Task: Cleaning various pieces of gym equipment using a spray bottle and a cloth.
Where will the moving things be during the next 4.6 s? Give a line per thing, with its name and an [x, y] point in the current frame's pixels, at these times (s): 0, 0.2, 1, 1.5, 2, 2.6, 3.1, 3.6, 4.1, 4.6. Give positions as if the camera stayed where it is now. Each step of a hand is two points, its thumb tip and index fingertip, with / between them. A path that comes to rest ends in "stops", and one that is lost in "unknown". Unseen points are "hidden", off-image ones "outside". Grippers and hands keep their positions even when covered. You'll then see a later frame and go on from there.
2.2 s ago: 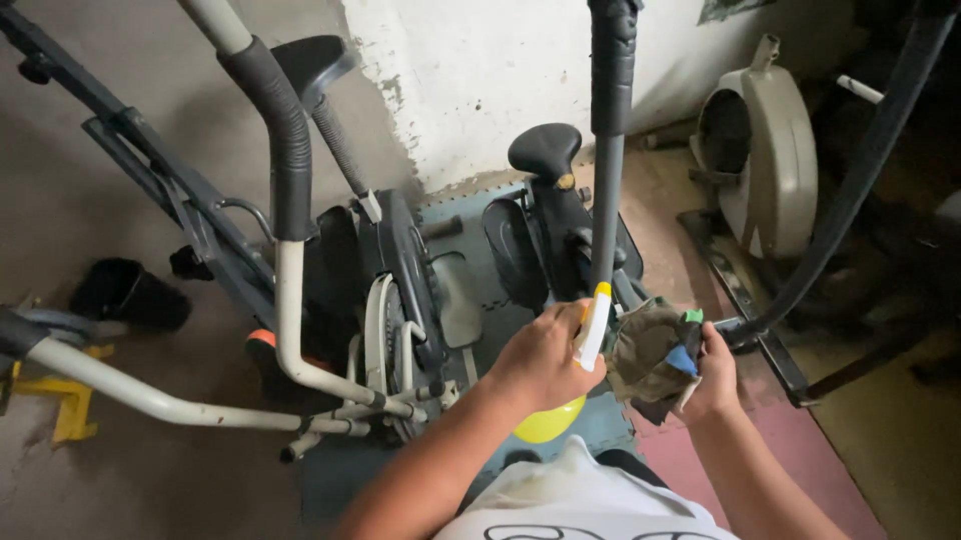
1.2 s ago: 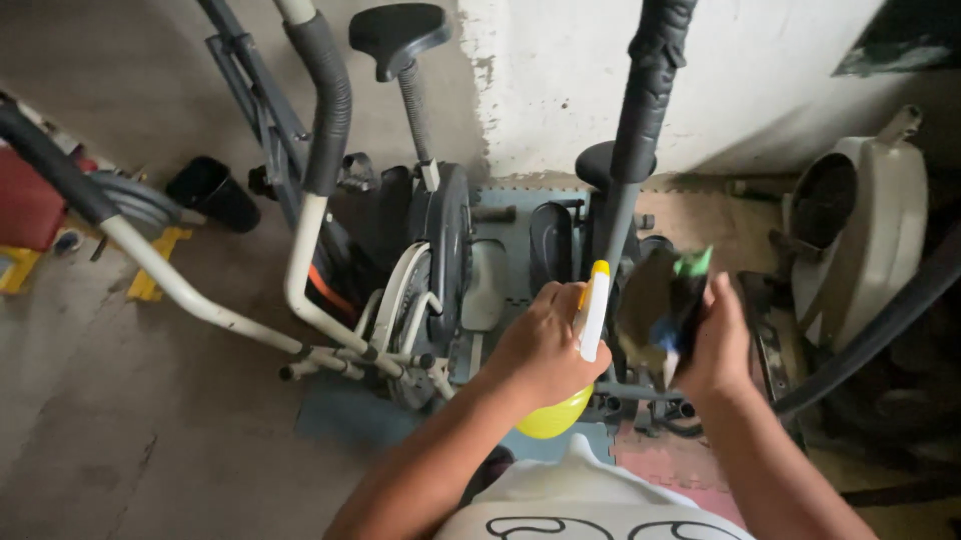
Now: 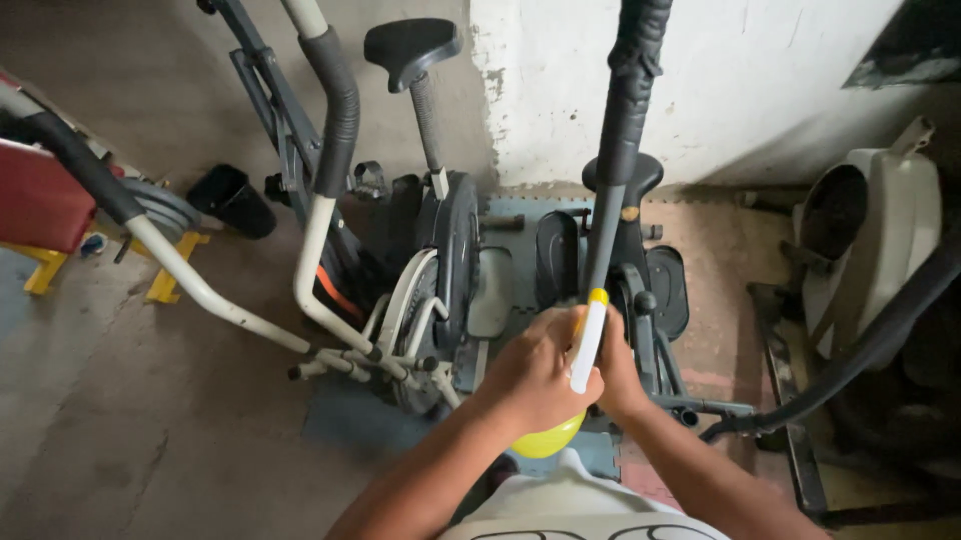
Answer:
yellow spray bottle with white nozzle: [560, 402] [559, 408] [434, 376] [426, 270] [472, 149] [466, 137] [449, 181] [431, 297] [480, 320] [540, 340]
dark cleaning cloth with green edge: [628, 266] [621, 256] outside [566, 62] hidden hidden [572, 9] outside outside outside
left hand: [593, 365]/[595, 320] [602, 372]/[605, 311] [485, 315]/[477, 239] [480, 176]/[480, 107] [512, 29]/[492, 6] [513, 4]/outside [487, 74]/[463, 32] [465, 213]/[444, 131] [517, 261]/[525, 207] [570, 305]/[564, 254]
right hand: [571, 349]/[596, 305] [609, 277]/[638, 243] outside [522, 88]/[565, 53] [533, 111]/[554, 82] [533, 119]/[564, 82] [558, 28]/outside outside outside [540, 22]/outside

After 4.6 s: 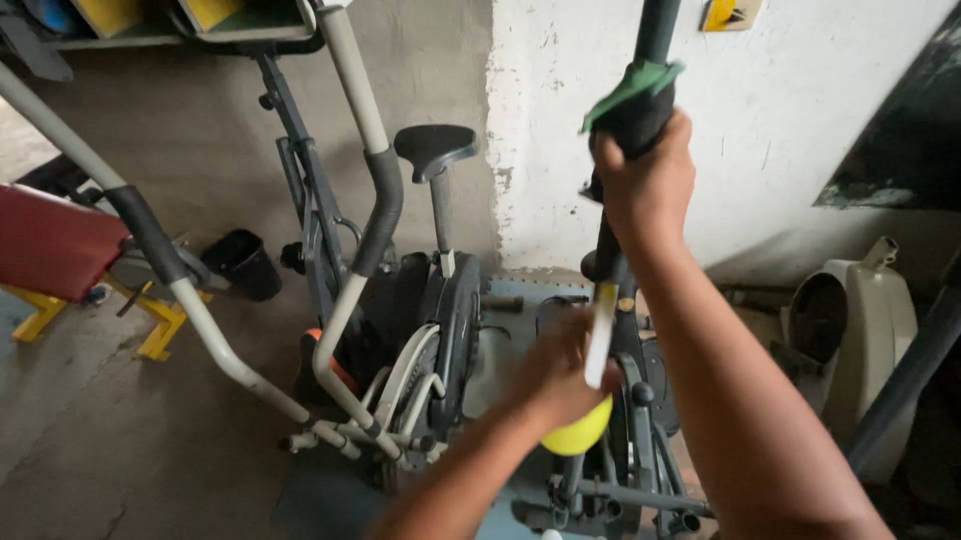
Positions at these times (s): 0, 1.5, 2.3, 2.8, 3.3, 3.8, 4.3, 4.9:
yellow spray bottle with white nozzle: [583, 402] [579, 439] [540, 475] [545, 475] [555, 483] [557, 480] [553, 485] [551, 476]
dark cleaning cloth with green edge: [631, 120] [606, 248] [608, 290] [589, 382] [588, 449] [588, 431] [607, 301] [583, 415]
left hand: [612, 371]/[606, 324] [607, 428]/[625, 356] [559, 446]/[567, 399] [567, 444]/[576, 409] [576, 443]/[579, 408] [577, 440]/[572, 412] [578, 450]/[575, 404] [574, 436]/[575, 396]
right hand: [602, 139]/[651, 123] [586, 256]/[620, 235] [589, 289]/[614, 273] [571, 396]/[594, 376] [576, 478]/[588, 450] [578, 459]/[590, 429] [589, 298]/[609, 291] [568, 435]/[576, 403]

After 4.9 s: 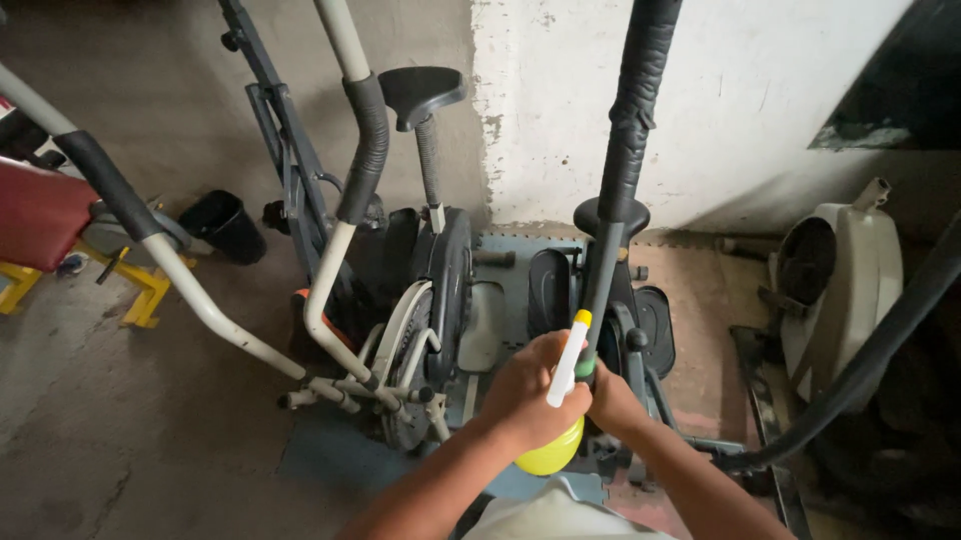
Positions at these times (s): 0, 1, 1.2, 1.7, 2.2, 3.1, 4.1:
yellow spray bottle with white nozzle: [554, 423] [537, 431] [540, 426] [530, 447] [509, 459] [484, 487] [494, 467]
dark cleaning cloth with green edge: [587, 368] [625, 177] [613, 235] [574, 390] [590, 274] [514, 400] [585, 370]
left hand: [578, 383]/[581, 345] [561, 390]/[560, 348] [564, 394]/[565, 354] [552, 425]/[557, 383] [525, 432]/[521, 393] [496, 453]/[487, 428] [510, 436]/[494, 405]
right hand: [571, 386]/[580, 355] [604, 192]/[685, 130] [597, 243]/[612, 223] [555, 401]/[559, 380] [571, 279]/[585, 260] [509, 410]/[510, 388] [580, 369]/[582, 347]

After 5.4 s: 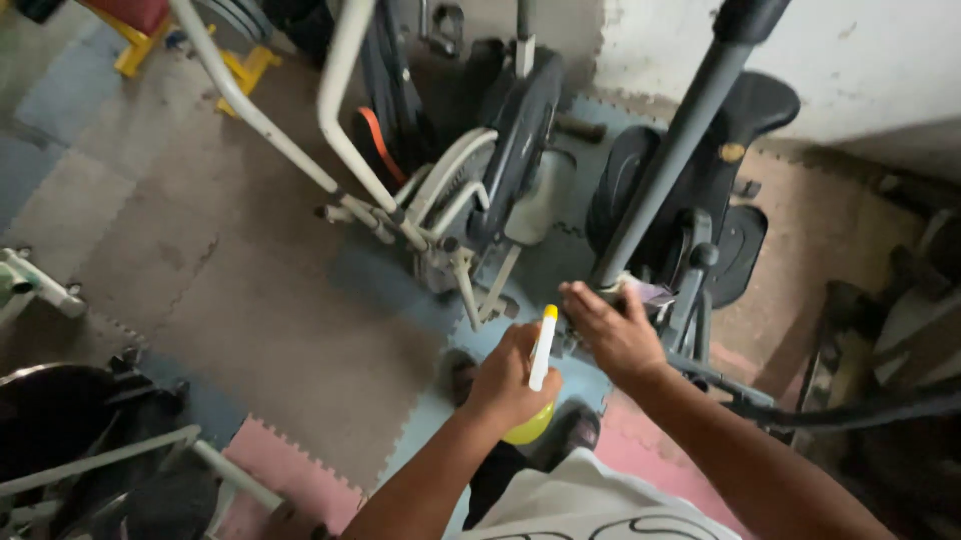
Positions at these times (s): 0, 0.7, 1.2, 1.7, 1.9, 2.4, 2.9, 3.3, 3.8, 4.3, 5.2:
yellow spray bottle with white nozzle: [532, 399] [535, 407] [544, 416] [548, 431] [550, 428] [553, 457] [546, 481] [545, 499] [553, 534] [645, 500] [731, 473]
dark cleaning cloth with green edge: [631, 295] [662, 171] [604, 308] [602, 336] [628, 288] [632, 295] [651, 311] [650, 380] [655, 406] [838, 348] outside
left hand: [546, 365]/[546, 332] [558, 376]/[557, 337] [564, 384]/[563, 341] [575, 400]/[574, 355] [581, 395]/[582, 352] [588, 419]/[587, 376] [583, 437]/[582, 403] [586, 468]/[591, 420] [602, 504]/[619, 435] [696, 460]/[701, 411] [779, 438]/[785, 391]
right hand: [592, 334]/[567, 297] [665, 157]/[696, 138] [591, 305]/[611, 292] [586, 339]/[597, 324] [621, 275]/[634, 265] [608, 297]/[645, 284] [628, 315]/[662, 301] [660, 353]/[639, 354] [687, 366]/[650, 365] [855, 344]/[857, 319] outside

